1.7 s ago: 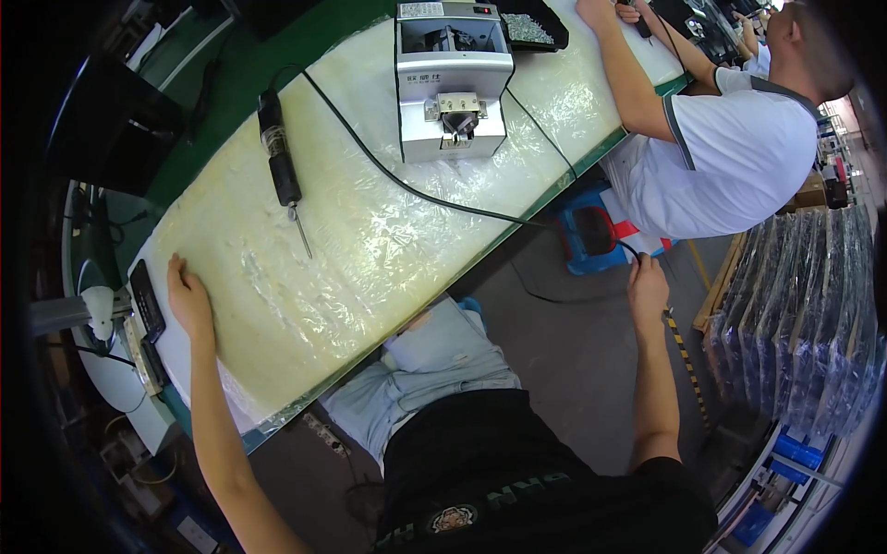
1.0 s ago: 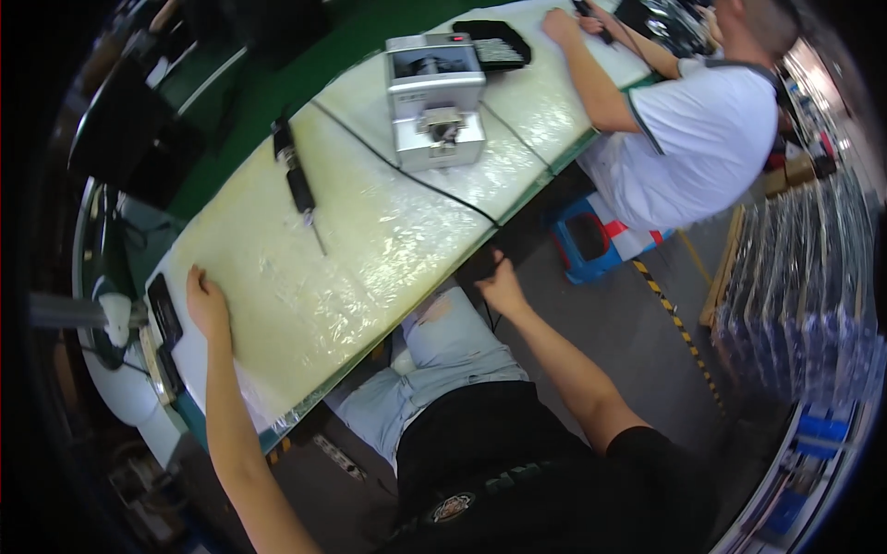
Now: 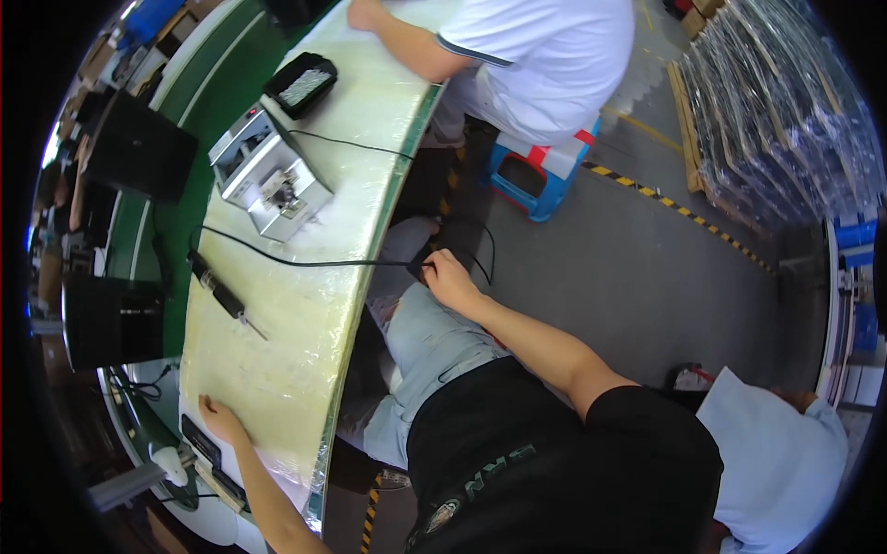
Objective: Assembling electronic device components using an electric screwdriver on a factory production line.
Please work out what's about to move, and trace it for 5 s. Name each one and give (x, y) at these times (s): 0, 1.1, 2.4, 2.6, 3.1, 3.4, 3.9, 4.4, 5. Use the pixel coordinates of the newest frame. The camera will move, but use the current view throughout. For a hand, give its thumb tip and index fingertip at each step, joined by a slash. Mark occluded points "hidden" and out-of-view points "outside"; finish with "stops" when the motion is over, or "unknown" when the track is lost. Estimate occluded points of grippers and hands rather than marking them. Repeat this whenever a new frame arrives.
left hand: (210, 405)/(201, 396) (221, 407)/(208, 398) (198, 389)/(200, 389) stops
right hand: (427, 267)/(429, 263) (418, 316)/(412, 319) (240, 250)/(232, 257) stops

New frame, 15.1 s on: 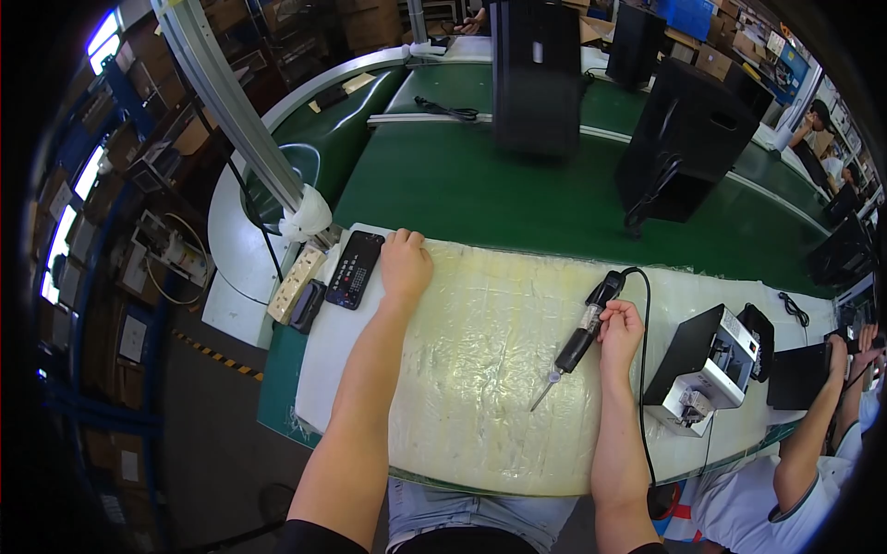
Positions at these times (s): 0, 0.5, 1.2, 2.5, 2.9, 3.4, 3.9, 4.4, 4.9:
black corded electric screwdriver: (588, 324) (588, 324) (586, 324) (599, 312) (600, 311) (603, 301) (692, 384) (787, 405) (845, 423)
black speaker cabinet with vents and power cord: (535, 78) (535, 78) (535, 78) (676, 115) (734, 152) (524, 208) (424, 418) (509, 429) (520, 450)
left hand: (419, 249)/(422, 241) (417, 249)/(420, 243) (416, 250)/(420, 242) (563, 76)/(567, 37) (599, 52)/(573, 49) (357, 123)/(370, 144) (264, 367)/(280, 411) (359, 291)/(362, 336) (630, 434)/(631, 365)
right hand: (615, 310)/(607, 305) (614, 312)/(607, 305) (598, 306)/(619, 295) (625, 291)/(598, 282) (622, 288)/(596, 283) (635, 287)/(615, 278) (719, 377)/(712, 319) (783, 396)/(803, 381) unknown

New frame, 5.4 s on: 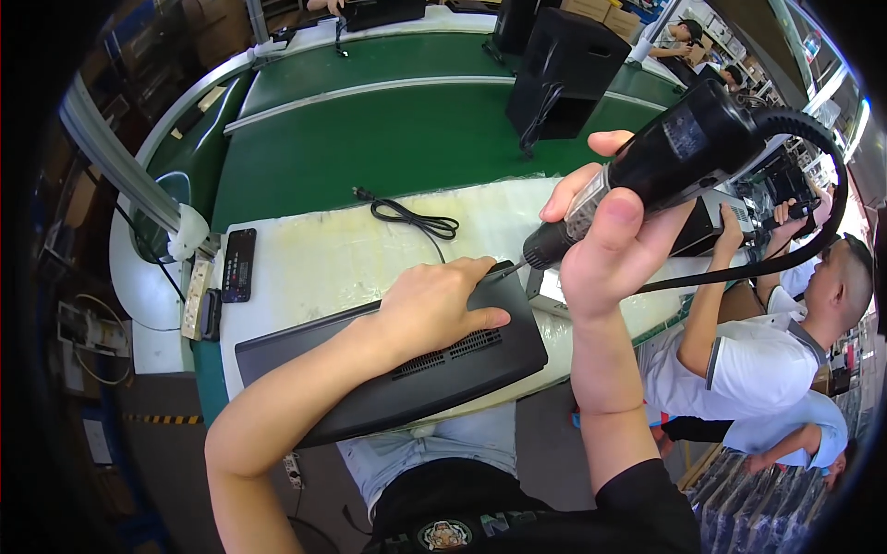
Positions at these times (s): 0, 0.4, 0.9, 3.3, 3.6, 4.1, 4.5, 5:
black corded electric screwdriver: (624, 180) (615, 180) (647, 264) (642, 248) (772, 91) outside outside outside
black speaker cabinet with vents and power cord: (398, 360) (399, 365) (412, 356) (382, 309) stops
left hand: (504, 319)/(487, 264) (501, 319)/(484, 266) (354, 354)/(344, 307) (397, 240)/(375, 140) (419, 250)/(403, 147) (427, 250)/(403, 153) (430, 250)/(410, 151) (419, 250)/(412, 154)
right hand: (638, 206)/(638, 138) (616, 219)/(621, 139) (644, 269)/(678, 244) (639, 248)/(664, 225) unknown

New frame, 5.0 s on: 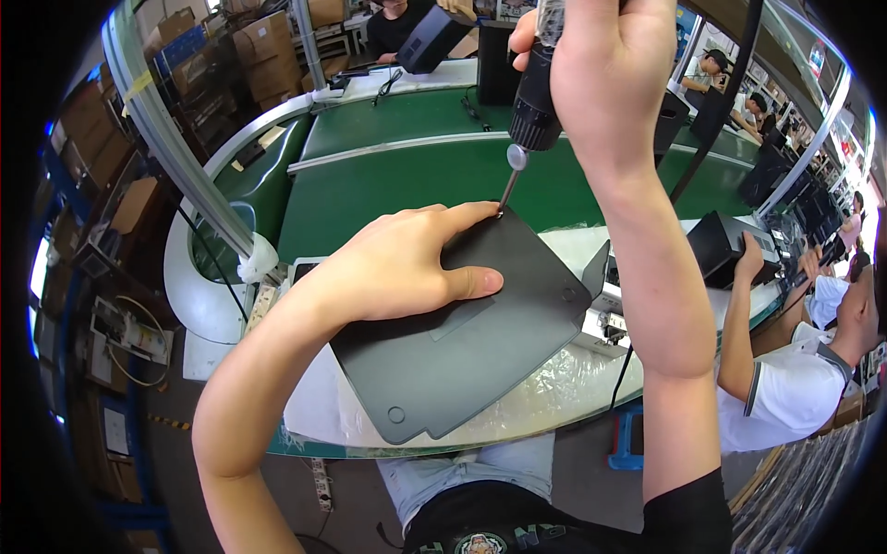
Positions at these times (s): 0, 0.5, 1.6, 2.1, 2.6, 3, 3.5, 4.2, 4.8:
black corded electric screwdriver: (545, 55) (553, 53) (691, 300) (678, 276) (440, 202) (418, 203) (655, 234) (676, 300) (345, 267)
black speaker cabinet with vents and power cord: (455, 330) (456, 326) (467, 340) (455, 354) (441, 364) (442, 366) (450, 357) (471, 341) (450, 373)
left hand: (491, 283)/(483, 210) (499, 282)/(481, 208) (464, 255)/(445, 291) (435, 330)/(422, 311) (437, 346)/(420, 316) (436, 348)/(417, 315) (325, 372)/(306, 351) (394, 376)/(369, 352) (400, 374)/(373, 351)
right hand: outside outside (689, 297)/(713, 283) (705, 270)/(697, 216) (421, 216)/(453, 149) (398, 237)/(431, 160) (670, 236)/(683, 181) (706, 303)/(686, 244) (327, 316)/(358, 215)

